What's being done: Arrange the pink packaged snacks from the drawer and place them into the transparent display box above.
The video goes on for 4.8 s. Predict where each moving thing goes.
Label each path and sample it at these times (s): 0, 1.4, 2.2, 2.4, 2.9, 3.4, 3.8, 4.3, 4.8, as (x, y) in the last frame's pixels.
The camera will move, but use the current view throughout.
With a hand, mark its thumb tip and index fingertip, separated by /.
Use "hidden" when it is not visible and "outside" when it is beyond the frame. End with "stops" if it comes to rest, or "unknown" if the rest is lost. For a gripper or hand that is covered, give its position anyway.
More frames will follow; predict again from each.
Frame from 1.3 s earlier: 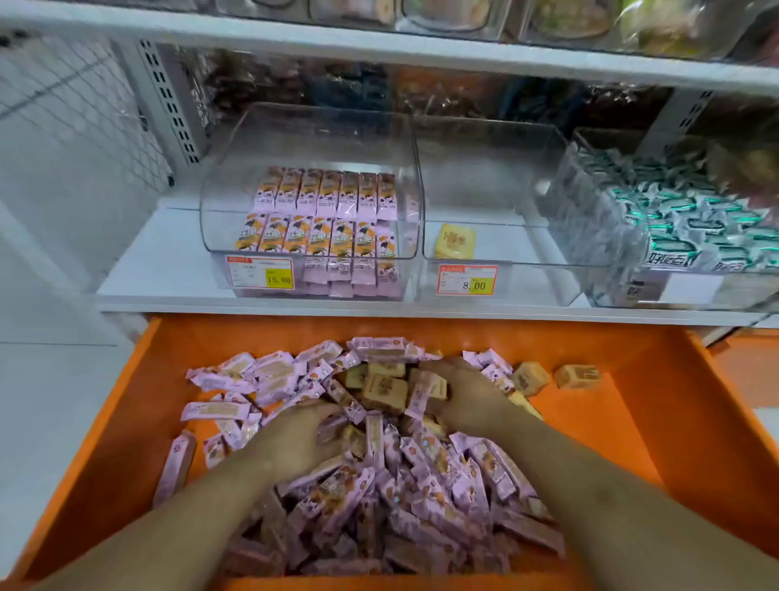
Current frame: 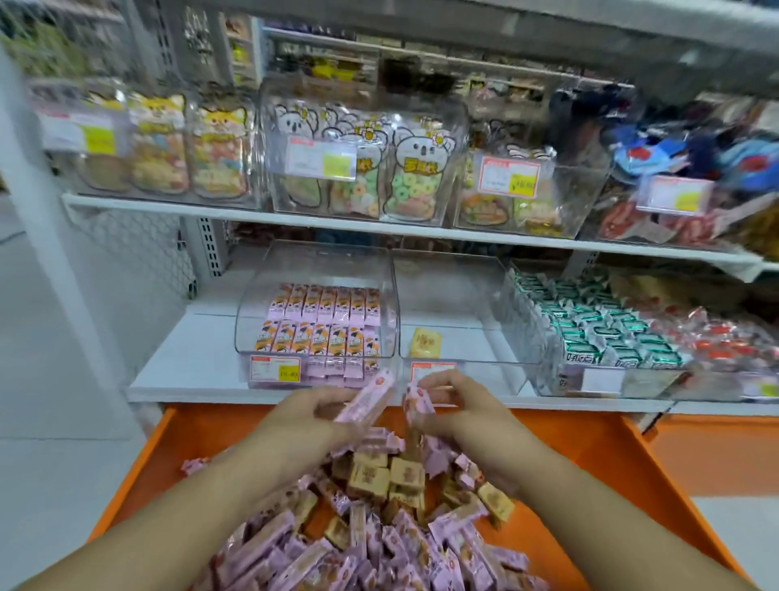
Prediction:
pink snack packet: (365, 400) (362, 332) (373, 340) (372, 338) (370, 341) stops
pink snack packet: (420, 412) (429, 356) (435, 349) (434, 350) (378, 328) (316, 312) (279, 294) (275, 301) (278, 291)
left hand: (365, 441)/(362, 401) (368, 338)/(360, 289) (380, 343)/(371, 317) (379, 340)/(372, 315) (373, 350)/(371, 335) (297, 314)/(295, 298) (248, 310)/(241, 270) (255, 310)/(238, 270) (256, 360)/(240, 314)
right hand: (415, 424)/(418, 390) (425, 353)/(412, 310) (439, 344)/(426, 309) (438, 345)/(425, 309) (369, 322)/(371, 288) (298, 344)/(315, 282) (273, 297)/(291, 261) (270, 301)/(281, 269) (293, 357)/(295, 322)

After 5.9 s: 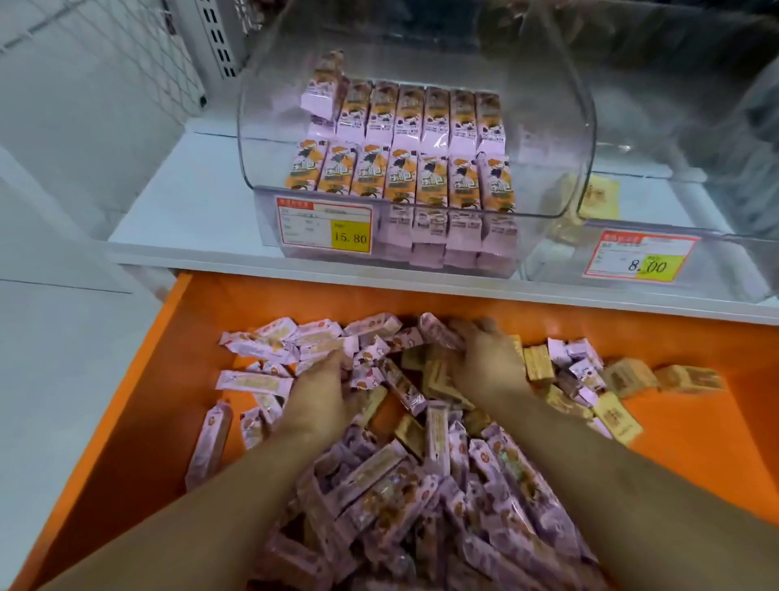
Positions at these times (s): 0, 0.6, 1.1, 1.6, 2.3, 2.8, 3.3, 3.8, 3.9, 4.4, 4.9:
pink snack packet: hidden (364, 390) (365, 388) (383, 358) (571, 287) (417, 138) (591, 246) (589, 124) (557, 107) (355, 76) (343, 90)
pink snack packet: (441, 331) (449, 355) (442, 358) (480, 381) (707, 270) (643, 239) (622, 286) (651, 191) (624, 149) (393, 78) (374, 86)
left hand: (365, 396)/(352, 370) (351, 399)/(352, 397) (362, 402)/(356, 378) (397, 404)/(361, 369) (613, 328)/(585, 255) (462, 140)/(417, 80) (728, 337)/(556, 246) (661, 255)/(567, 145) (639, 224)/(548, 112) (294, 115)/(242, 4) (284, 120)/outside
right hand: (447, 351)/(450, 327) (456, 376)/(463, 378) (448, 374)/(446, 358) (492, 372)/(467, 371) outside/(671, 260) (720, 256)/(743, 182) (702, 221)/(686, 216) (634, 161)/(653, 47) (580, 139)/(629, 20) (362, 40)/(398, 17) (350, 90)/(391, 30)

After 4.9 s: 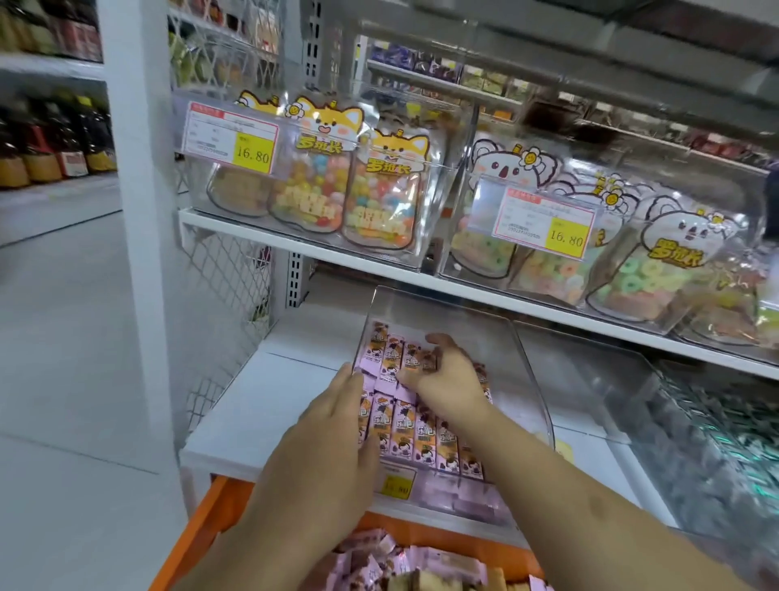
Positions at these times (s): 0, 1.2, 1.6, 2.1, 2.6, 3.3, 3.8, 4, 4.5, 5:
pink snack packet: hidden hidden hidden outside outside outside (504, 552) (509, 554) (491, 522) (470, 505)
pink snack packet: hidden hidden hidden outside outside outside (542, 564) (554, 566) (527, 539) (508, 519)
left hand: (380, 420)/(359, 349) (406, 484)/(371, 392) outside outside outside outside outside/(558, 559) outside/(560, 553) (543, 582)/(528, 541) (536, 552)/(506, 527)
right hand: (398, 370)/(425, 335) (440, 449)/(465, 389) outside outside outside outside outside/(599, 488) outside/(571, 484) outside/(520, 475) outside/(490, 466)

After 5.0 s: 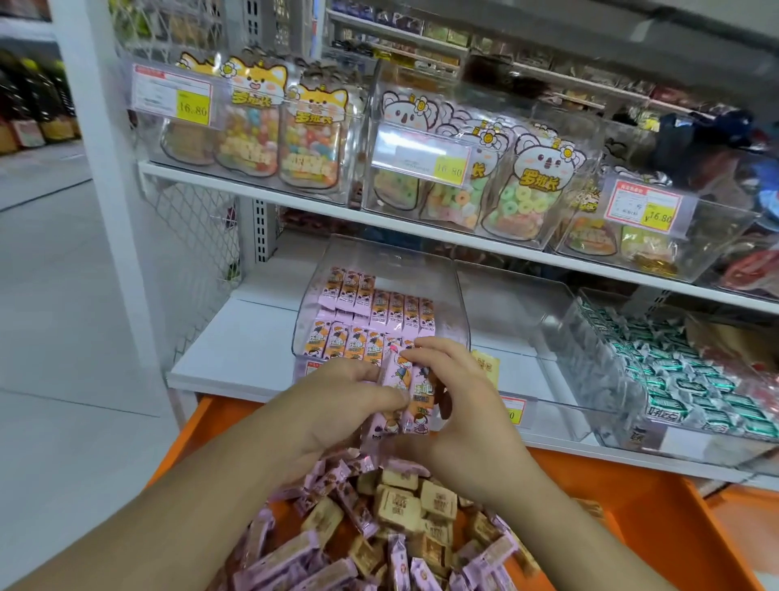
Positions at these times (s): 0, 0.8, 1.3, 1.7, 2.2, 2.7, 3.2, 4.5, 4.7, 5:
pink snack packet: (391, 384) (382, 310) (381, 292) (380, 292) (381, 298) stops
pink snack packet: (420, 392) (397, 303) (396, 290) (396, 289) (398, 302) stops
pink snack packet: hidden hidden hidden hidden hidden hidden (369, 589) (416, 438) (414, 412) (443, 419)
pink snack packet: hidden hidden hidden hidden hidden (490, 566) (479, 567) (497, 431) (477, 437) (495, 460)
left hand: (422, 395)/(409, 388) (337, 335)/(311, 276) (341, 332)/(314, 279) (341, 331)/(316, 279) (411, 432)/(384, 361) outside/(407, 538) outside/(386, 568) (428, 462)/(427, 427) (434, 439)/(412, 407) (468, 452)/(444, 399)
right hand: (375, 451)/(399, 349) (384, 322)/(386, 283) (368, 322)/(380, 290) (370, 320)/(381, 284) (451, 445)/(449, 400) (499, 584)/(486, 526) (483, 578)/(483, 560) (507, 462)/(486, 423) (500, 460)/(493, 424) (484, 471)/(489, 437)

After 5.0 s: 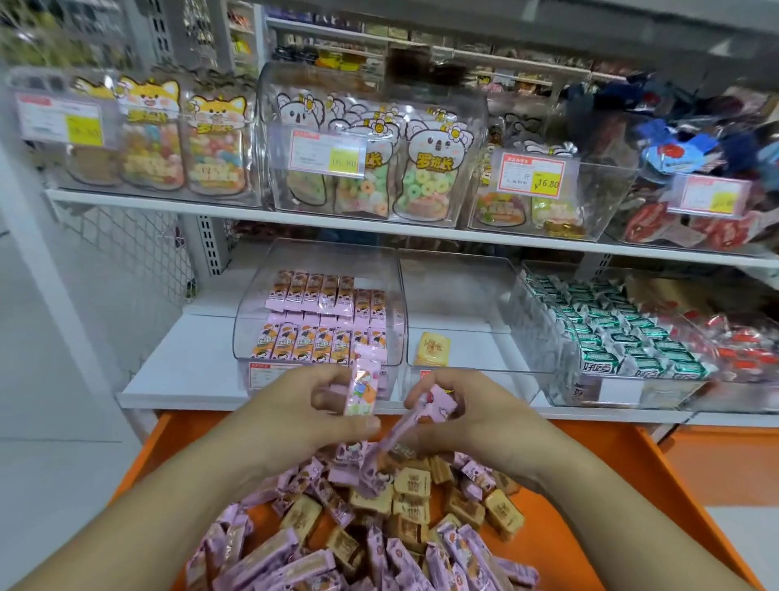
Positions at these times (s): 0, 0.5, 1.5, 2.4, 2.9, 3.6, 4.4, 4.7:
pink snack packet: (362, 396) (364, 406) (350, 425) (356, 394) (359, 301) (364, 304) (362, 287) (361, 296)
pink snack packet: (411, 426) (392, 406) (377, 424) (381, 394) (377, 299) stops
left hand: (383, 423)/(365, 378) (408, 423)/(384, 390) (384, 487)/(386, 341) (397, 449)/(392, 334) (385, 329)/(378, 261) (386, 323)/(383, 269) (379, 308)/(387, 283) (377, 319)/(381, 292)
right hand: (400, 438)/(408, 407) (383, 383)/(398, 370) (357, 394)/(378, 390) (364, 351)/(374, 344) (435, 355)/(440, 346) (438, 350)/(445, 329) (437, 356)/(444, 340) (439, 358)/(447, 342)

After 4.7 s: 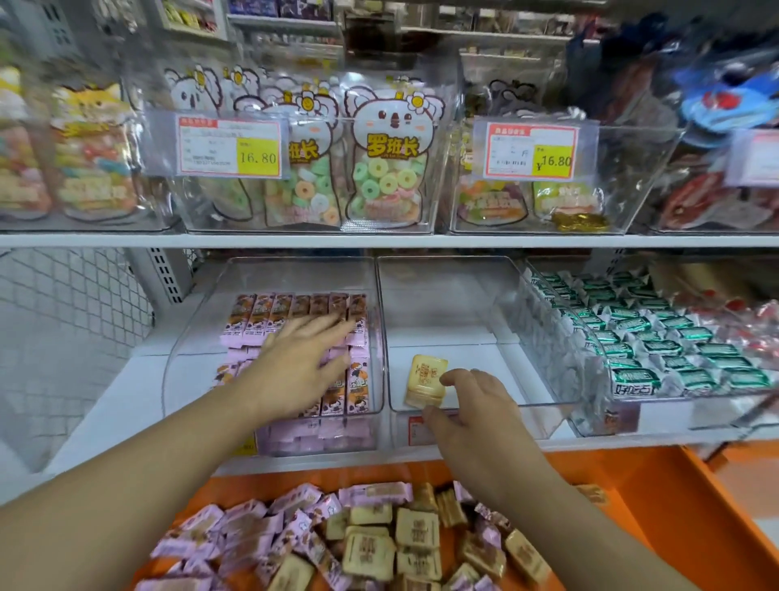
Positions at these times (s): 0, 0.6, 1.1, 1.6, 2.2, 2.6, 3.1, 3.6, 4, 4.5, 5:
pink snack packet: hidden hidden outside outside outside outside (281, 520) (191, 494) (202, 361) (170, 385) (134, 406)
pink snack packet: hidden hidden outside outside outside outside (310, 540) (213, 513) (222, 361) (212, 376) (166, 408)
left hand: (350, 351)/(355, 315) outside/(352, 565) outside outside outside outside/(370, 559) (322, 508)/(326, 497) (234, 478)/(249, 446) (150, 380)/(152, 336) (164, 387)/(154, 338) (163, 455)/(169, 386)
right hand: (430, 401)/(440, 375) outside/(447, 564) outside outside outside/(401, 558) (334, 551)/(371, 518) outside/(304, 424) (209, 577)/(226, 427) (194, 395)/(236, 310) (205, 403)/(223, 342) (250, 495)/(267, 409)

